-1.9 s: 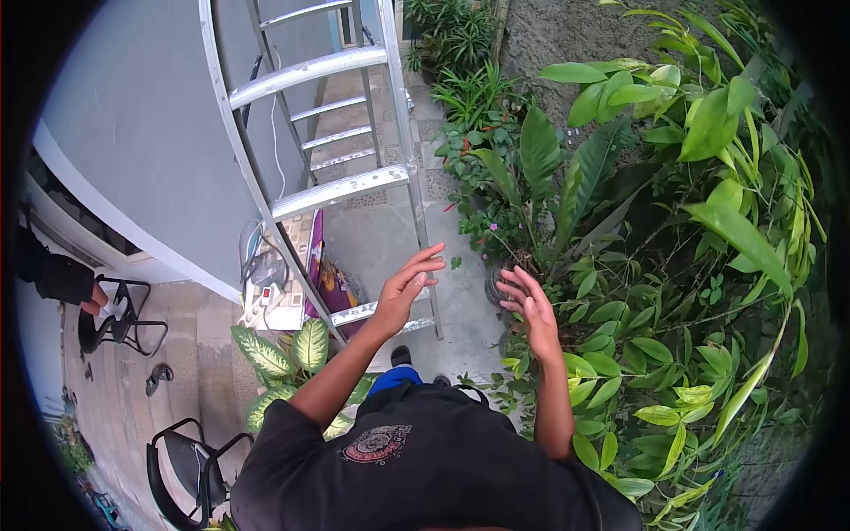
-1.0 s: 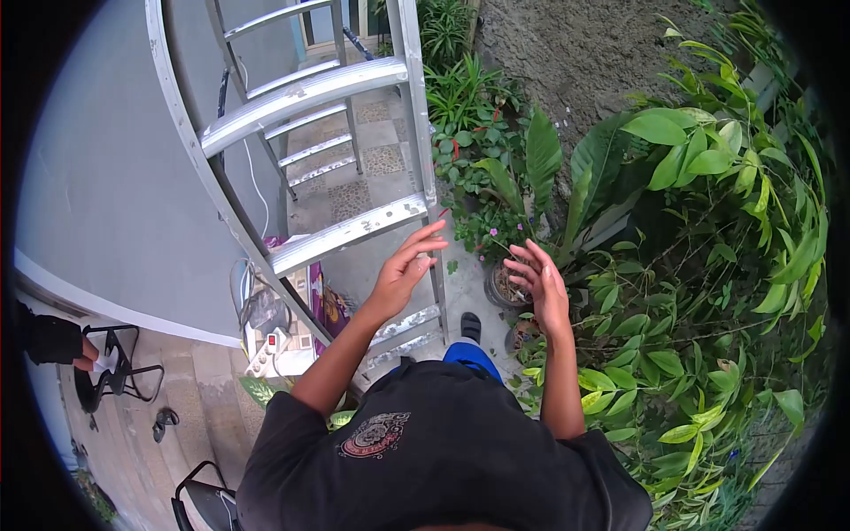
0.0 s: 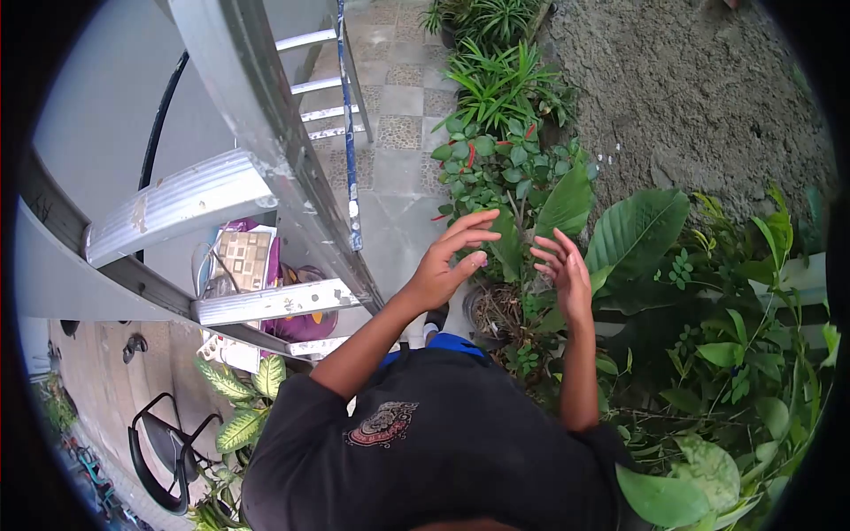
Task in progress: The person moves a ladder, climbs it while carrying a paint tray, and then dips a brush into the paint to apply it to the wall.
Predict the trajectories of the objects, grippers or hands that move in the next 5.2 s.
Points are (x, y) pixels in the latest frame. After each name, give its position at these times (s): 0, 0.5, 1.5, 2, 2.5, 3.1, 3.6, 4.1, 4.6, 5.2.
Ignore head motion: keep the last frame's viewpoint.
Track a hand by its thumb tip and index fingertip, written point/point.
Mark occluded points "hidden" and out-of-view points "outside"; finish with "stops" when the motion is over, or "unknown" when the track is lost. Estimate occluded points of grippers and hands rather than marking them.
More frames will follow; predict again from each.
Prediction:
left hand: (484, 259)/(499, 238) (472, 166)/(480, 151) (447, 153)/(449, 141) (470, 130)/(472, 121) (487, 95)/(490, 90) (474, 59)/(478, 56) (460, 48)/(463, 46) (429, 14)/(432, 12) outside outside
right hand: (573, 252)/(555, 230) (591, 215)/(568, 198) (592, 199)/(567, 185) (589, 179)/(567, 165) (562, 132)/(548, 123) (554, 93)/(539, 90) (531, 62)/(515, 63) (496, 14)/(479, 18) outside/(480, 1) outside

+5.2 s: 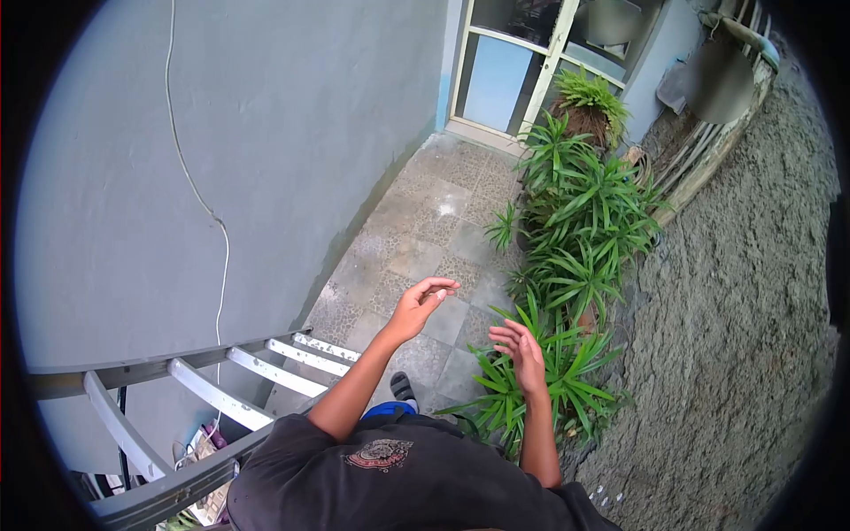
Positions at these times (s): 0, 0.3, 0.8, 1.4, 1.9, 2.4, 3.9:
left hand: (444, 293)/(453, 281) (434, 254)/(442, 247) (398, 208)/(402, 202) (290, 227)/(288, 218) (214, 303)/(203, 299) (203, 368)/(189, 367) (366, 529)/outside
right hand: (525, 334)/(505, 321) (510, 279)/(493, 272) (467, 193)/(449, 198) (385, 174)/(368, 188) (308, 199)/(297, 217) (254, 227)/(250, 248) (247, 380)/(238, 380)

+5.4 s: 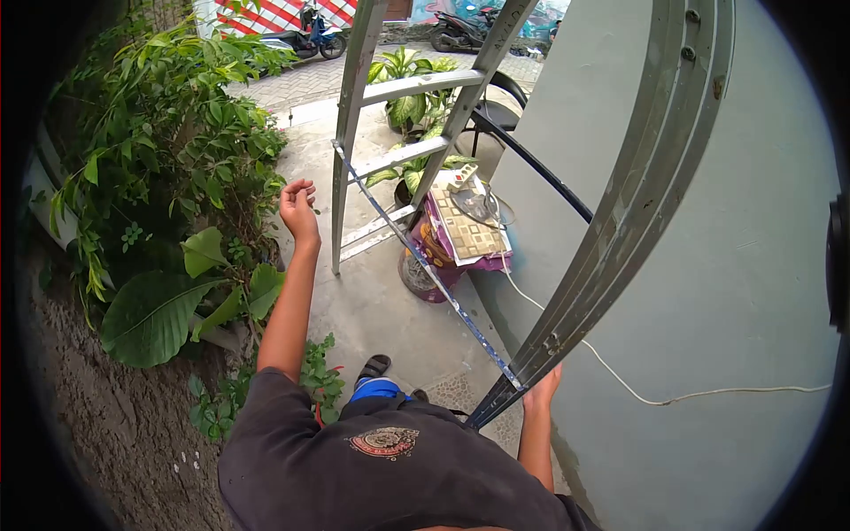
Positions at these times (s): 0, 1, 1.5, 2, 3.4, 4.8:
aluminium stepladder: (531, 199) (486, 233) (483, 236) (484, 230) (581, 153) (494, 233)
left hand: (302, 188)/(303, 181) (378, 158)/(379, 171) (389, 159)/(383, 166) (385, 163)/(379, 169) (382, 180)/(378, 186) (393, 175)/(387, 179)
right hand: (546, 353)/(551, 345) (554, 336)/(551, 338) (548, 342)/(549, 345) (549, 349)/(550, 353) (556, 366)/(555, 369) (547, 373)/(552, 378)

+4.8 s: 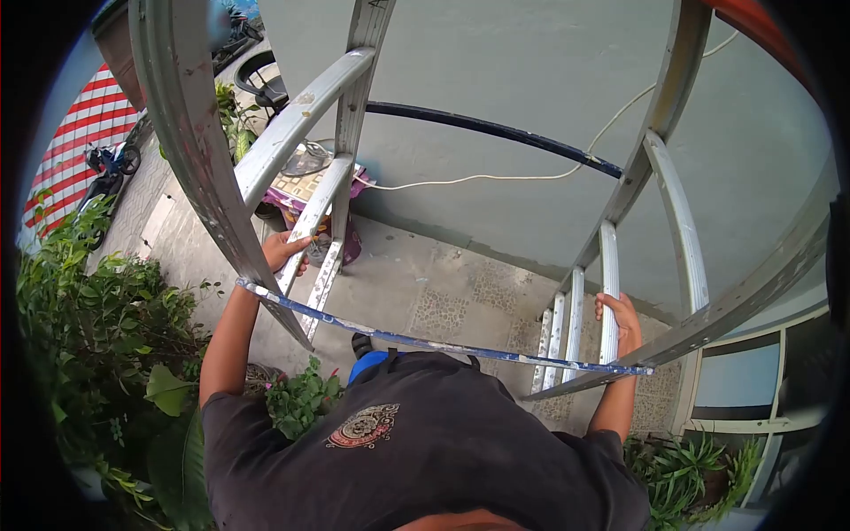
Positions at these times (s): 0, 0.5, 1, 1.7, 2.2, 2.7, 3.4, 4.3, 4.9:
aluminium stepladder: (465, 212) (461, 215) (443, 216) (461, 201) (449, 223) (450, 222) (455, 227) (491, 124) (554, 5)
left hand: (308, 238)/(303, 245) (315, 232)/(310, 236) (314, 230)/(312, 236) (318, 224)/(317, 227) (321, 224)/(320, 227) (322, 225)/(321, 231) (324, 220)/(323, 227) (327, 217)/(326, 221) (326, 203)/(330, 205)

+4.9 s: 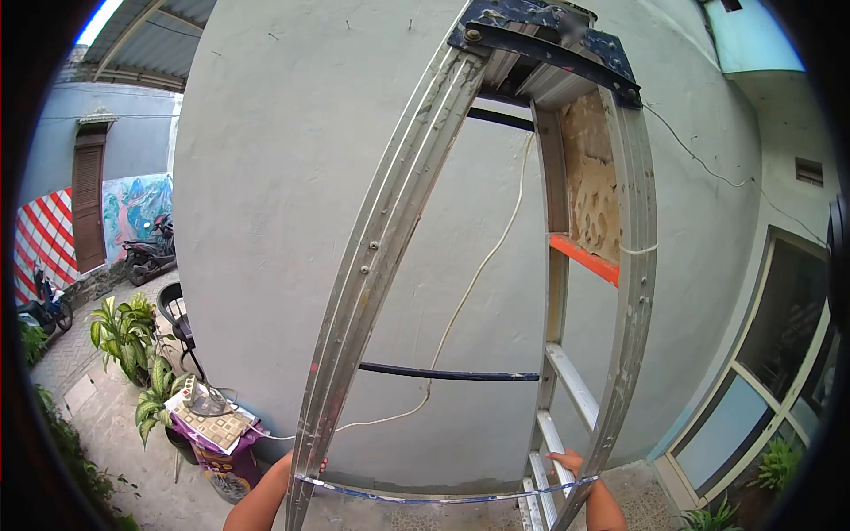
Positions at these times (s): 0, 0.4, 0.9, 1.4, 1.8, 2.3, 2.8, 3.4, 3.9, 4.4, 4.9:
aluminium stepladder: (478, 285) (485, 286) (467, 282) (564, 432) stops
left hand: (327, 439)/(326, 441) (318, 443)/(316, 440) (310, 436)/(305, 426) (320, 460)/(304, 430) (584, 475)/(592, 449) (597, 486)/(586, 435) (574, 490)/(569, 484) (575, 487)/(567, 484) (580, 494)/(568, 483) (625, 485)/(634, 479) (662, 486)/(666, 483)
right hand: (546, 458)/(551, 459) (547, 455)/(552, 460) (548, 453)/(551, 457) (557, 462)/(554, 466) (547, 453)/(545, 452) (571, 487)/(566, 488) (588, 500)/(568, 509) (589, 499)/(570, 507) (591, 498)/(571, 507) (589, 504)/(579, 507) (666, 526)/(670, 522)

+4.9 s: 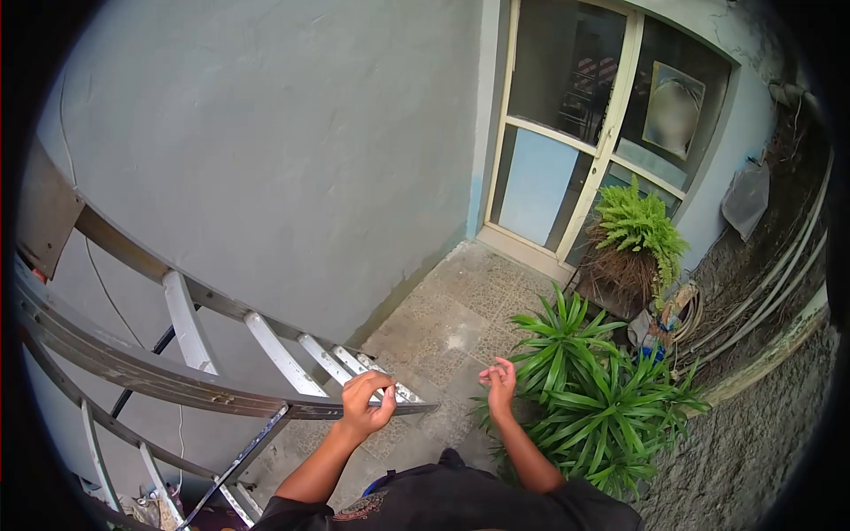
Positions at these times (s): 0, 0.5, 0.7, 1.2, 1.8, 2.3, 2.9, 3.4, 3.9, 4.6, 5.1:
left hand: (390, 386)/(390, 384) (453, 348)/(455, 344) (465, 325)/(466, 319) (444, 248)/(443, 244) (414, 222)/(412, 212) (319, 218)/(317, 214) (255, 323)/(237, 334) (256, 327)/(242, 347) (262, 333)/(255, 346) (267, 321)/(256, 334) (272, 318)/(255, 335)
right hand: (491, 368)/(494, 359) (516, 367)/(516, 360) (517, 364)/(515, 359) (501, 334)/(498, 330) (483, 265)/(478, 258) (468, 226)/(461, 221) (477, 212)/(468, 210) unknown

